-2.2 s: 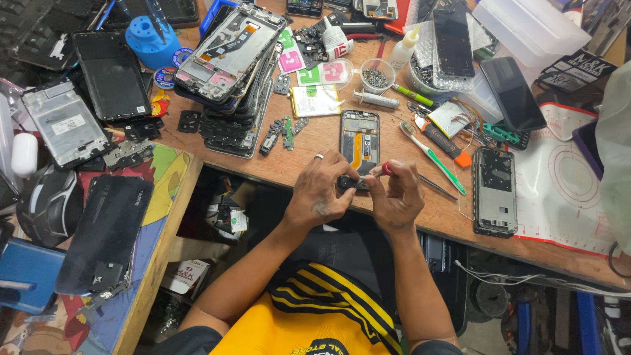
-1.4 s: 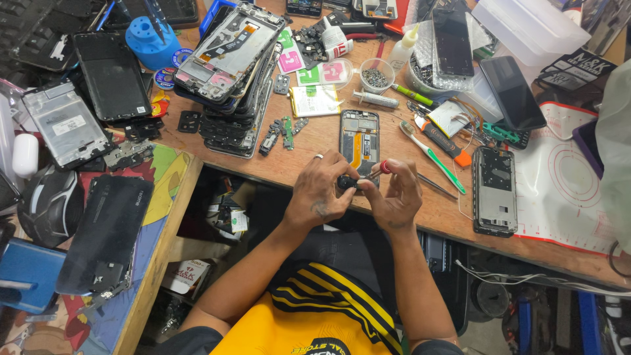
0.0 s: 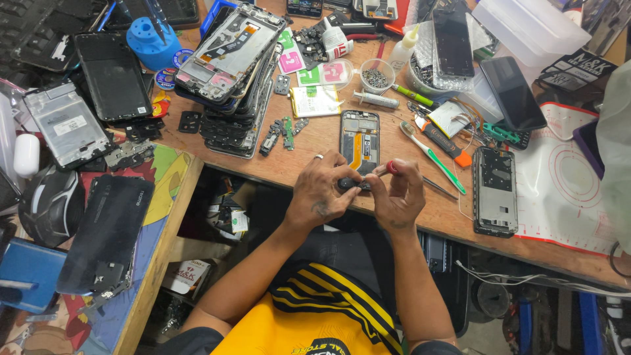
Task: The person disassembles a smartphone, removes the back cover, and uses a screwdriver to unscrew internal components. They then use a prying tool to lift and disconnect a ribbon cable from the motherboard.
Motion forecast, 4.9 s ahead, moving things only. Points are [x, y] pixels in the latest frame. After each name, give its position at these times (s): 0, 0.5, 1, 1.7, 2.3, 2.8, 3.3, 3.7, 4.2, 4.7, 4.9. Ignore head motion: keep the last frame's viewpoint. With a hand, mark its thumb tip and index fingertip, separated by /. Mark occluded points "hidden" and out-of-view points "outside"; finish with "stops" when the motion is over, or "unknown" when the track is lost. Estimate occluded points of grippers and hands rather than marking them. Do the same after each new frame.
red-capped precision screwdriver: [381, 172] [379, 169] [378, 165] [388, 168] [399, 163] [399, 163] [379, 165] [371, 167] [366, 170] stops
left hand: [358, 193]/[356, 179] [358, 192]/[356, 178] [358, 194]/[356, 178] [358, 191]/[355, 181] [377, 91]/[374, 89] [377, 76]/[381, 69] [347, 196]/[346, 174] stops
right hand: [369, 178]/[394, 161] [373, 176]/[391, 156] [371, 177]/[395, 151] [378, 174]/[412, 152] [389, 169]/[432, 149] [389, 168]/[431, 147] [370, 175]/[401, 151] [361, 177]/[388, 153] [354, 181]/[376, 162] [352, 184]/[373, 163] [355, 180]/[370, 162]

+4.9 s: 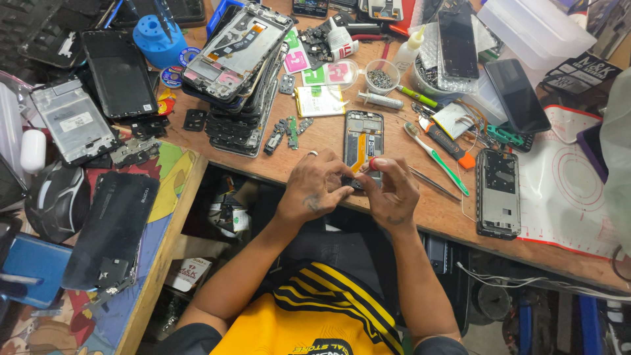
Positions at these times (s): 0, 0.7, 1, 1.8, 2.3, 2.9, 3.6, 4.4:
red-capped precision screwdriver: [367, 169] [369, 169] [370, 169] [371, 168] [373, 170] [374, 163] [397, 160] [400, 159]
left hand: [350, 192]/[350, 176] [350, 192]/[348, 176] [351, 193]/[349, 177] [351, 193]/[349, 178] [351, 191]/[348, 181] [351, 194]/[347, 174] [362, 126]/[358, 125] [349, 111]/[353, 104]
right hand: [360, 180]/[374, 162] [362, 182]/[378, 163] [363, 177]/[378, 159] [366, 177]/[382, 157] [361, 182]/[386, 161] [365, 174]/[393, 149] [385, 166]/[427, 147] [387, 165]/[431, 147]

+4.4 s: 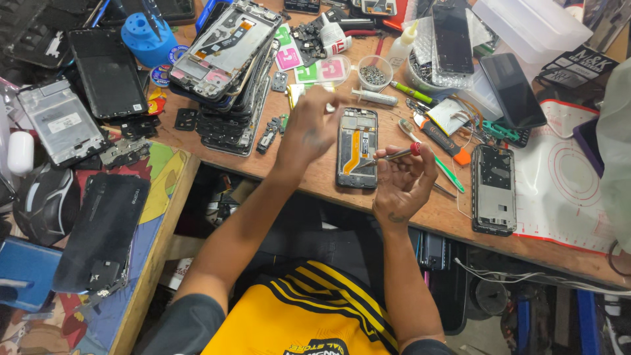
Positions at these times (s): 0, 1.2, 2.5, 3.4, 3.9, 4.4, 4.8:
red-capped precision screwdriver: [393, 156] [367, 162] [366, 163] [363, 162] [353, 160] [345, 164] [353, 161]
left hand: [342, 108]/[345, 101] [345, 191]/[339, 161] [345, 191]/[339, 161] [346, 192]/[338, 161] [350, 193]/[337, 162] [352, 195]/[336, 162] [345, 192]/[338, 163]
right hand: [381, 162]/[424, 144] [356, 170]/[388, 147] [356, 169]/[385, 150] [352, 168]/[380, 149] [347, 169]/[361, 146] [340, 171]/[350, 152] [340, 167]/[366, 145]

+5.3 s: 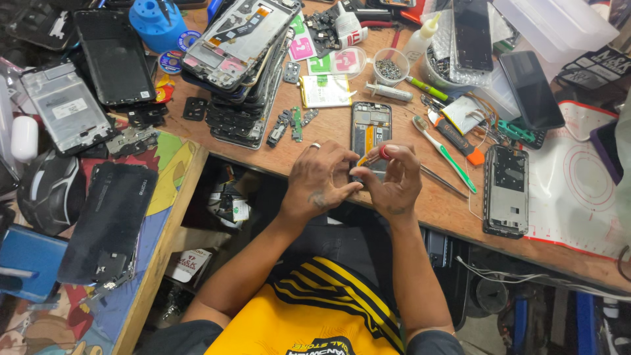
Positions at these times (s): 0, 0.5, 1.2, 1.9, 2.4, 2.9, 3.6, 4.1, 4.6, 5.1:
red-capped precision screwdriver: [372, 160] [373, 155] [373, 155] [375, 157] [384, 156] [420, 152] [432, 120] [395, 52] [398, 52] [410, 49]
left hand: [361, 191]/[355, 159] [361, 188]/[355, 163] [355, 175]/[356, 166] [355, 176]/[356, 168] [357, 174]/[356, 169] [362, 162]/[357, 158] [369, 69]/[372, 64] [352, 89]/[358, 81] stops
right hand: [355, 173]/[388, 149] [357, 166]/[388, 144] [379, 161]/[395, 143] [380, 162]/[396, 142] [373, 159]/[403, 140] [420, 153]/[460, 139] [422, 116]/[420, 107] [385, 60]/[397, 57] [387, 58]/[398, 62] [399, 50]/[405, 58]

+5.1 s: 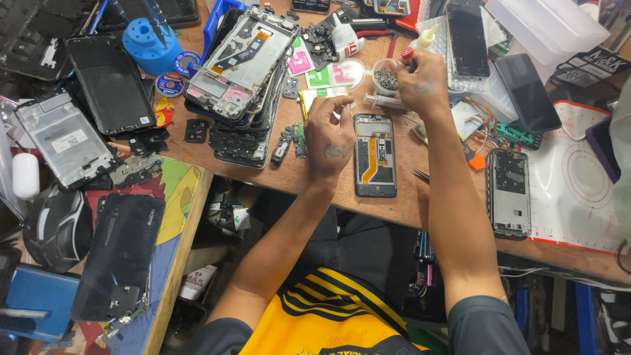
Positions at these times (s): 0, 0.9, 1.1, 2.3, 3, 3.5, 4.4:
red-capped precision screwdriver: [403, 61] [423, 86] [547, 41] [465, 168] [401, 166] stops
left hand: [348, 107]/[352, 98] [349, 109]/[353, 100] [348, 110]/[351, 103] [365, 208]/[359, 167] [361, 203]/[358, 179] [356, 203]/[358, 174] [359, 200]/[354, 173]
right hand: [392, 62]/[398, 69] [416, 97]/[418, 99] outside [444, 163]/[493, 144] [397, 168]/[400, 153] [364, 202]/[366, 184] [362, 210]/[361, 192]

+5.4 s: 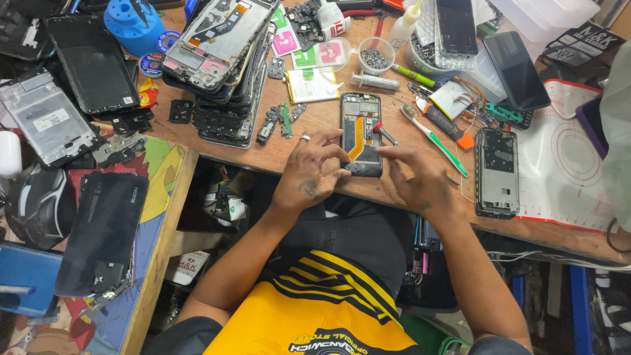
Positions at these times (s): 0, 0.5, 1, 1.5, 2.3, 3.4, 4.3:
small black speaker cover of the phone: [362, 170] [362, 170] [367, 170] [372, 139] [269, 119] [275, 118] [275, 118]
left hand: [347, 176]/[344, 162] [347, 176]/[345, 161] [349, 173]/[346, 159] [340, 155]/[337, 161] [346, 169]/[339, 164] [354, 178]/[345, 151] [355, 179]/[349, 145]
right hand: [382, 163]/[383, 149] [378, 180]/[385, 150] [375, 182]/[382, 159] [386, 154]/[390, 143] [273, 132]/[275, 129] [363, 166]/[365, 158] [363, 162]/[365, 151]

